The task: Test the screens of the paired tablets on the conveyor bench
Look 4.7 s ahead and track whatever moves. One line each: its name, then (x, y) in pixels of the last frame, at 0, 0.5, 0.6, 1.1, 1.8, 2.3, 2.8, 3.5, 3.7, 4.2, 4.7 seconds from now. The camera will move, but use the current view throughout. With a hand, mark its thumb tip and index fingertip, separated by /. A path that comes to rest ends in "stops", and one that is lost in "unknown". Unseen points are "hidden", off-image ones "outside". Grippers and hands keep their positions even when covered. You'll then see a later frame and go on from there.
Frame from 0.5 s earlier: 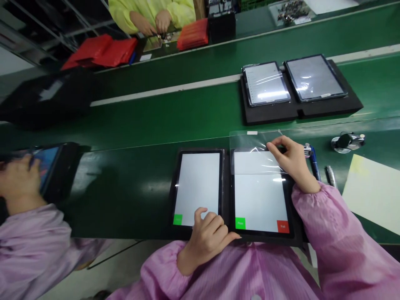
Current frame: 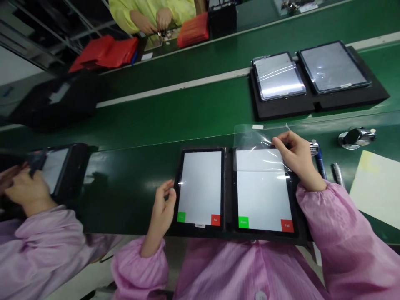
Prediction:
clear protective screen film with small label: (261, 149) (262, 150) (262, 152) (259, 195) stops
clear protective screen film with small label: (201, 187) (201, 187) (201, 187) (200, 190) (170, 212) (204, 185) (206, 140) (201, 158) (205, 152) (203, 157) (202, 197)
left hand: (171, 186)/(169, 181) (211, 157)/(210, 147) (218, 154)/(220, 149) (203, 214)/(205, 221) (128, 214)/(131, 221) (193, 152)/(199, 144) (184, 146)/(197, 149) (199, 236)/(180, 203) (202, 231)/(185, 203) (202, 228)/(185, 205) (200, 234)/(179, 207)
right hand: (273, 139)/(276, 145) (272, 141)/(274, 146) (272, 143)/(274, 147) (281, 199)/(270, 199) (235, 165)/(231, 165) (212, 200)/(215, 209) (212, 138)/(230, 135) (210, 161)/(226, 158) (210, 158)/(229, 155) (209, 167)/(223, 160) (219, 234)/(209, 219)

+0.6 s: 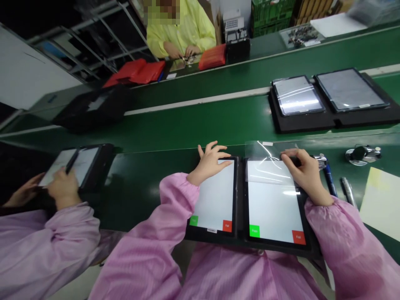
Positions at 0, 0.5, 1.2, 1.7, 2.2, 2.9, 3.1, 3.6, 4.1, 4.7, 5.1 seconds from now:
clear protective screen film with small label: (273, 163) (271, 201) stops
clear protective screen film with small label: (214, 197) (213, 194) (187, 211) (217, 191) (225, 148) (218, 164) (222, 159) (219, 163) (213, 201) stops
left hand: (228, 162)/(231, 158) (216, 218)/(216, 225) (150, 210)/(153, 217) (207, 159)/(212, 152) (200, 153)/(210, 156) (208, 242)/(191, 207) (210, 237)/(195, 207) (210, 235)/(195, 209) (209, 240)/(191, 210) (193, 240)/(192, 222) (200, 231)/(200, 212)
right hand: (282, 155)/(283, 159) (291, 208)/(280, 208) (246, 173)/(243, 173) (224, 205)/(226, 215) (230, 147)/(244, 145) (227, 167)/(240, 165) (227, 164)/(243, 163) (227, 171)/(238, 167) (230, 238)/(220, 223) (286, 249)/(274, 234) (280, 234)/(271, 218)

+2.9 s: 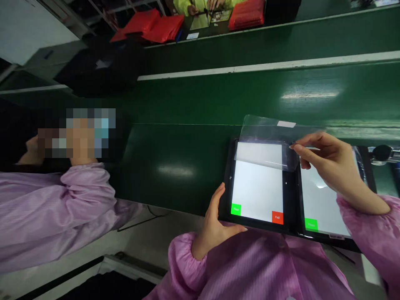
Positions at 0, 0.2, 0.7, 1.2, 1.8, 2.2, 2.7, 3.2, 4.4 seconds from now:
clear protective screen film with small label: (270, 143) (279, 137) (279, 141) (260, 184) stops
left hand: (243, 225)/(222, 188) (242, 220)/(224, 189) (239, 217)/(223, 191) (243, 223)/(225, 191) (230, 222)/(230, 203) (237, 214)/(237, 194) (228, 216)/(233, 202) (248, 219)/(247, 197) (232, 223)/(231, 214)
right hand: (291, 147)/(300, 147) (297, 143)/(306, 144) (301, 151)/(303, 148) (283, 225)/(264, 208) (348, 244)/(326, 226) (341, 228)/(323, 209) (366, 190)/(348, 181) (347, 143)/(328, 150) (359, 144)/(336, 150)

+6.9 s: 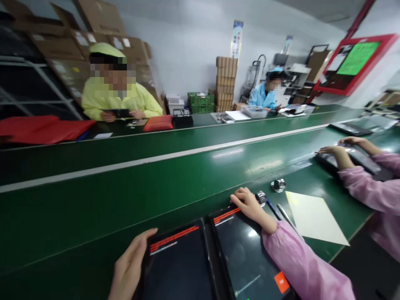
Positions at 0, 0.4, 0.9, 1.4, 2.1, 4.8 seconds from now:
left hand: (144, 237)/(155, 232) (145, 234)/(155, 231) (140, 256)/(145, 243) outside (147, 293)/(148, 259) (160, 242)/(157, 230)
right hand: (228, 195)/(230, 205) (235, 193)/(233, 204) (241, 214)/(238, 219) outside/(246, 297) (224, 222)/(221, 218) (245, 200)/(240, 201)

